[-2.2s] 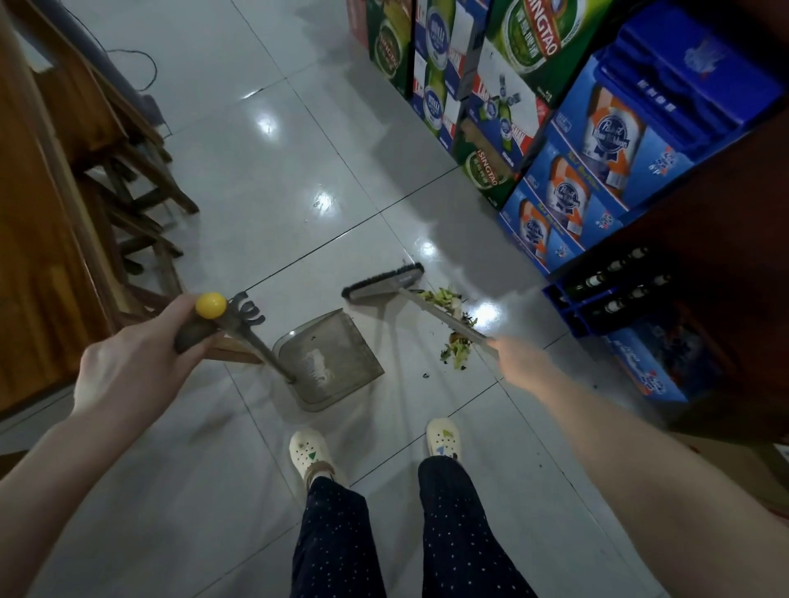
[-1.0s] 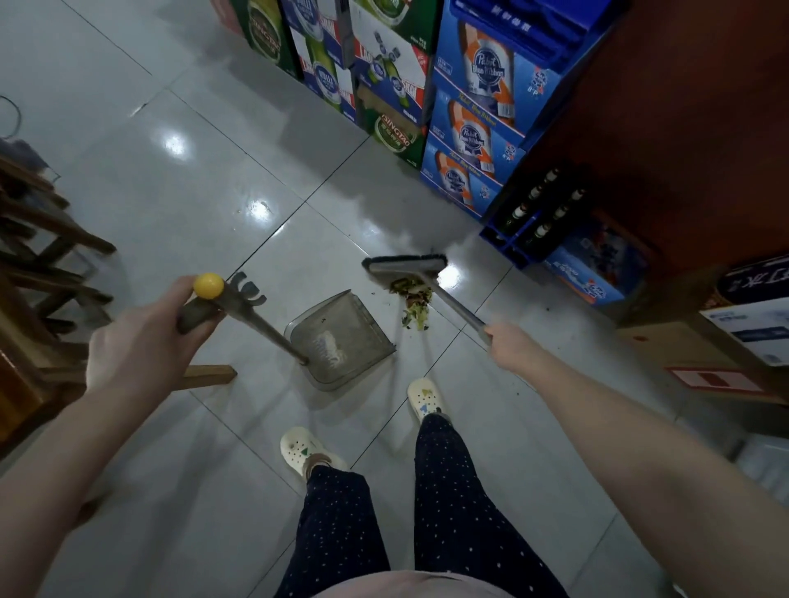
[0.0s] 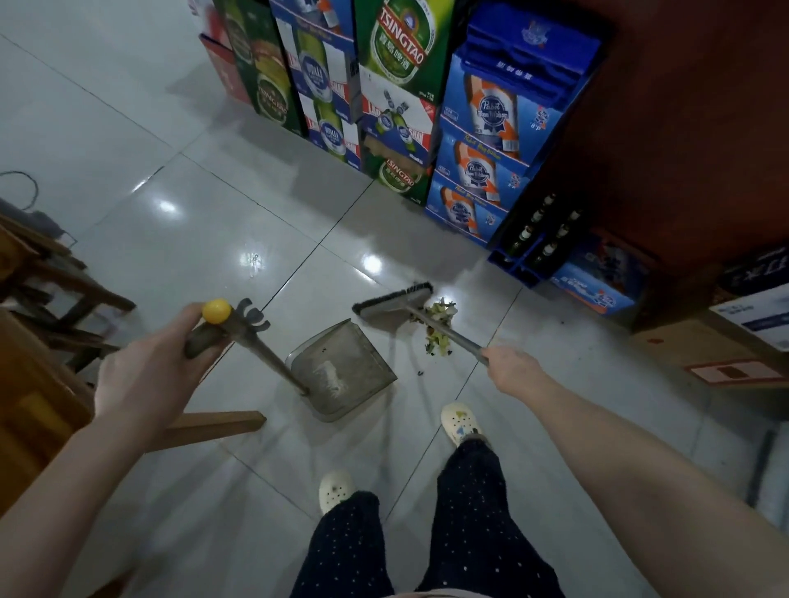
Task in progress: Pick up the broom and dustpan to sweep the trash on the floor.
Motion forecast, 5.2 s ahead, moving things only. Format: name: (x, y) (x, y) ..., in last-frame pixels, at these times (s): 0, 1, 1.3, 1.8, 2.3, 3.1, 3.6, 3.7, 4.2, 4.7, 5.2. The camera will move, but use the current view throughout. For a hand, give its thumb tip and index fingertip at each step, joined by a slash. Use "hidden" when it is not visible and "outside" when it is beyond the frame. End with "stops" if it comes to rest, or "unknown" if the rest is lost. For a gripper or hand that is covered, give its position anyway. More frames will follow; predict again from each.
grey broom with yellow-tipped handle: (417, 312) (451, 438) (456, 479) (419, 464) (375, 388) (351, 337) (352, 335) (367, 335) (401, 327) (432, 303) (451, 300)
grey long-handled dustpan: (330, 369) (271, 531) (272, 550) (245, 446) (213, 349) (217, 346) (241, 352) (252, 357) (285, 368) (313, 309) (325, 281)
left hand: (224, 339)/(205, 317) (181, 449)/(177, 418) (174, 446)/(170, 413) (180, 349)/(182, 322) (153, 291)/(153, 268) (165, 265)/(167, 244) (153, 301)/(155, 274) (161, 311)/(162, 282) (196, 305)/(195, 276) (248, 239)/(248, 218) (268, 215)/(264, 197)
right hand: (496, 360)/(483, 360) (494, 576)/(488, 546) outside/(487, 582) (411, 532)/(409, 537) (349, 440)/(357, 426) (351, 412)/(352, 404) (380, 399)/(378, 394) (395, 401)/(394, 394) (439, 411)/(439, 401) (449, 381)/(450, 374) (456, 360)/(454, 362)

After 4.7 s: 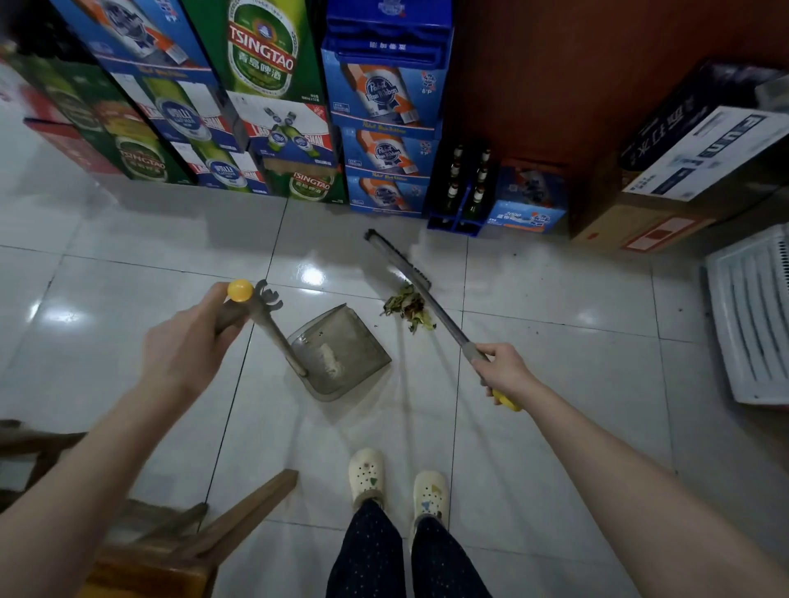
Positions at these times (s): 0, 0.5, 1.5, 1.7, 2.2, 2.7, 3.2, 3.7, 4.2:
grey broom with yellow-tipped handle: (423, 292) (436, 282) (417, 278) (408, 292) (353, 339) (408, 316) (410, 338) (362, 358) (382, 302)
grey long-handled dustpan: (330, 351) (324, 319) (318, 297) (316, 303) (308, 332) (313, 343) (310, 348) (309, 358) (282, 336)
pile of green vegetable scraps: (408, 307) (408, 307) (408, 307) (404, 306) (334, 339) (318, 348) stops
left hand: (237, 316)/(225, 295) (238, 282)/(226, 267) (245, 276)/(233, 261) (242, 285)/(231, 271) (245, 290)/(235, 276) (233, 305)/(218, 295) (231, 314)/(215, 304) (228, 310)/(209, 303) (194, 305)/(177, 296)
right hand: (473, 354)/(468, 347) (468, 333)/(464, 334) (448, 330)/(446, 338) (436, 341)/(433, 350) (406, 382)/(408, 376) (456, 365)/(458, 362) (435, 379)/(434, 393) (407, 404)/(406, 398) (415, 338)/(417, 345)

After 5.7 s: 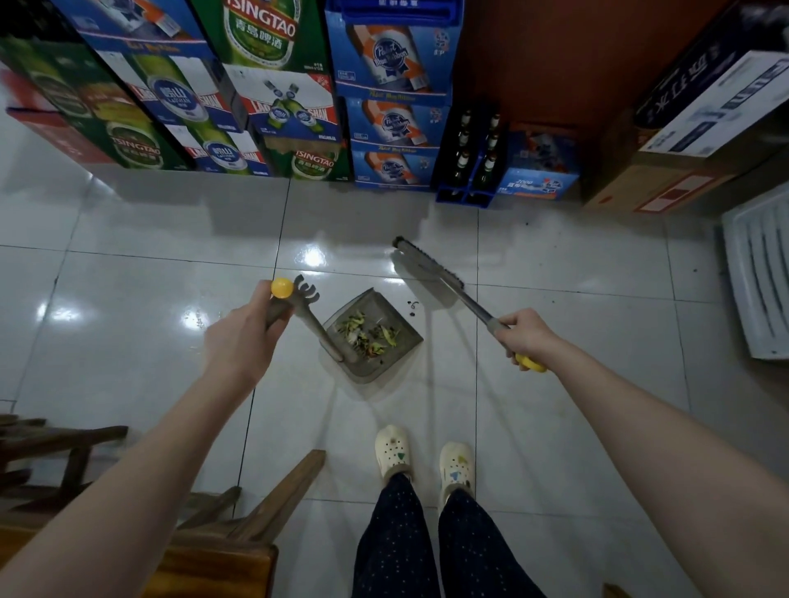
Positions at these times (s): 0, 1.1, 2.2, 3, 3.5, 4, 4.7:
grey broom with yellow-tipped handle: (454, 287) (442, 300) (451, 353) (646, 424) outside outside outside
grey long-handled dustpan: (364, 337) (372, 343) (377, 364) (574, 429) (717, 460) outside outside
pile of green vegetable scraps: (366, 335) (366, 335) (380, 359) (553, 412) (676, 440) outside outside
left hand: (284, 306)/(266, 298) (295, 314)/(280, 301) (324, 307)/(317, 293) (564, 334)/(561, 319) (750, 347)/(735, 319) outside outside
right hand: (495, 328)/(491, 330) (498, 346)/(496, 338) (519, 424)/(509, 405) (688, 528)/(674, 512) outside outside outside

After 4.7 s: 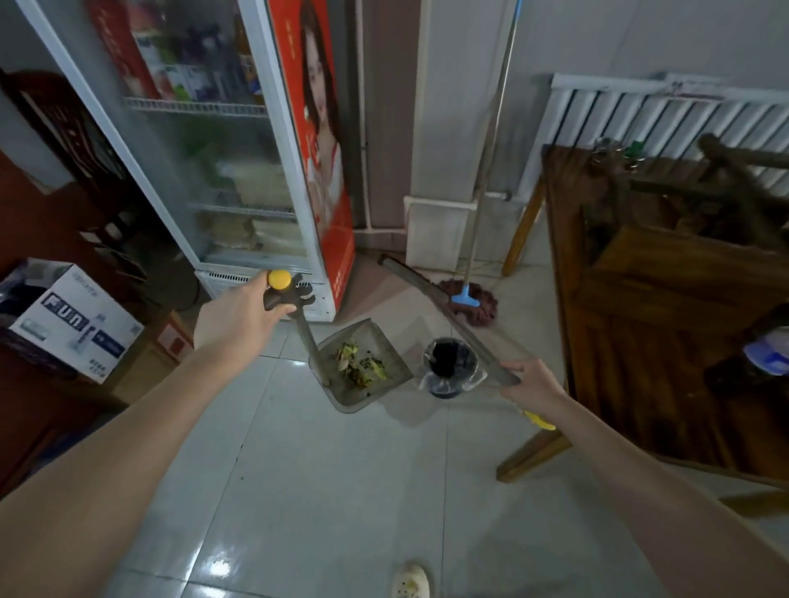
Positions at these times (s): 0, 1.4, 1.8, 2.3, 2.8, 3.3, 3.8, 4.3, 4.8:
grey broom with yellow-tipped handle: (449, 314) (548, 283) (546, 295) (531, 304) (525, 319) (526, 334) (529, 342) (534, 348) (537, 346)
grey long-handled dustpan: (353, 366) (469, 298) (476, 306) (465, 319) (457, 330) (457, 338) (465, 344) stops
pile of green vegetable scraps: (361, 367) (463, 304) (472, 316) (463, 331) (456, 344) (455, 360) (451, 376) hidden hidden
left hand: (296, 300)/(273, 286) (446, 279)/(445, 255) (431, 306)/(451, 288) (431, 327)/(461, 321) (410, 350)/(448, 368) (409, 362)/(436, 381) (420, 373)/(437, 391) (432, 370)/(445, 386) (433, 354)/(448, 376)
right hand: (503, 391)/(497, 365) (580, 368)/(584, 345) (579, 384)/(585, 360) (566, 391)/(573, 366) (559, 410)/(570, 383) (559, 430)/(570, 402) (562, 441)/(572, 411) (567, 452)/(577, 420) (564, 452)/(575, 422)

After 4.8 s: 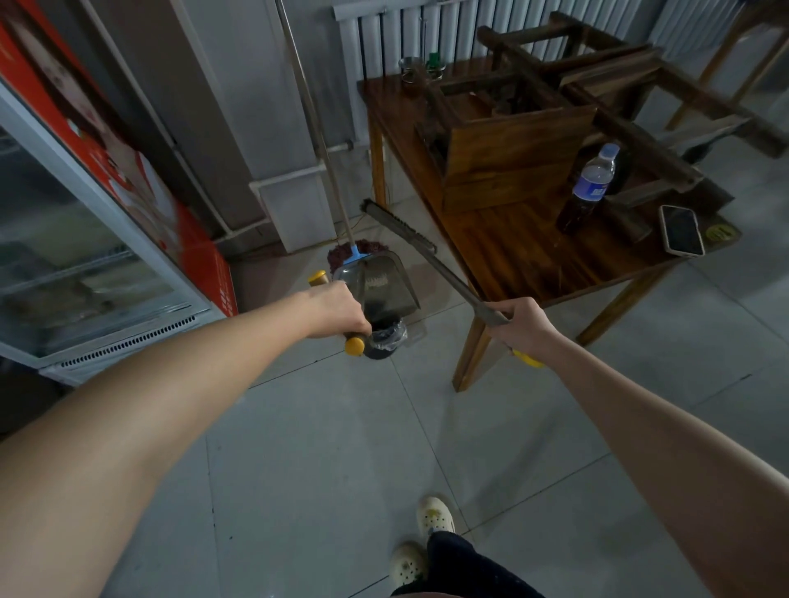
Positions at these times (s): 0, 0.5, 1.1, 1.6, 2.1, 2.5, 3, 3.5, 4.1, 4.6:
grey broom with yellow-tipped handle: (432, 259) (432, 234) (402, 211) (408, 215) (410, 215) (384, 203) (347, 178) (335, 186) (299, 183) (227, 172)
grey long-handled dustpan: (376, 289) (374, 286) (364, 268) (358, 281) (348, 294) (326, 303) (313, 320) (316, 343) (290, 311) (243, 271)
left hand: (348, 310)/(371, 323) (332, 264)/(359, 272) (329, 200)/(352, 208) (331, 277)/(368, 284) (304, 235)/(342, 214) (264, 205)/(236, 181) (218, 194)/(176, 185) (204, 205)/(168, 201) (169, 188)/(128, 170) (132, 154)/(112, 123)
right hand: (490, 332)/(487, 305) (489, 305)/(486, 280) (471, 275)/(465, 252) (471, 279)/(469, 256) (478, 286)/(476, 262) (448, 263)/(442, 244) (418, 234)/(404, 218) (403, 233)/(391, 218) (364, 220)/(355, 210) (278, 201)/(281, 195)

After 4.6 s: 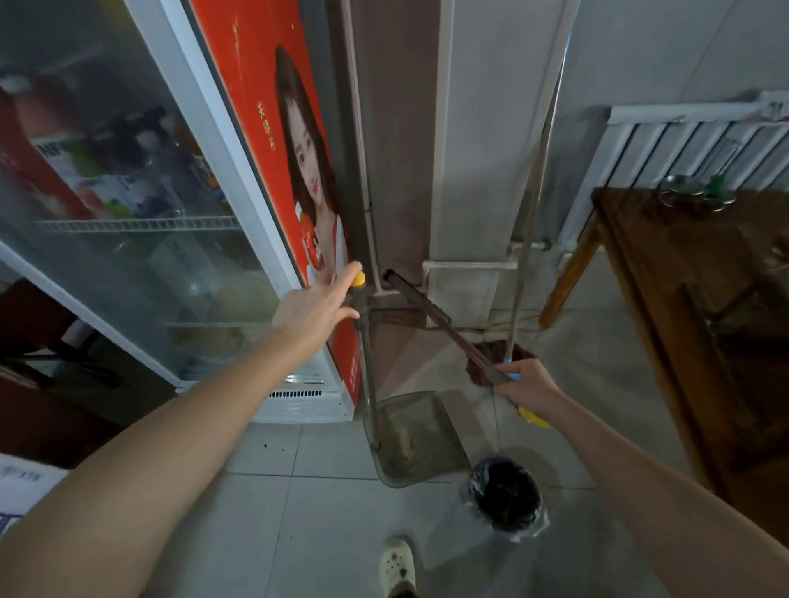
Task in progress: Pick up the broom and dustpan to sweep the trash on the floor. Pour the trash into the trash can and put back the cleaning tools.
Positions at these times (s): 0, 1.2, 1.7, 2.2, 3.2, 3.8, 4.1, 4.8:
grey broom with yellow-tipped handle: (446, 328) (449, 317) (451, 323) (450, 324) (413, 307) stops
grey long-handled dustpan: (409, 436) (407, 344) (413, 342) (411, 342) (406, 346) stops
left hand: (359, 310)/(353, 270) (386, 236)/(389, 214) (394, 230)/(397, 211) (363, 237)/(370, 225) (338, 277)/(344, 267) (344, 247)/(349, 238) (353, 230)/(361, 218) (384, 161)/(397, 149)
right hand: (501, 393)/(501, 374) (466, 289)/(466, 291) (473, 275)/(474, 282) (455, 274)/(457, 275) (388, 229)/(386, 243) (421, 240)/(424, 235) (452, 245)/(456, 232) (508, 224)/(514, 202)

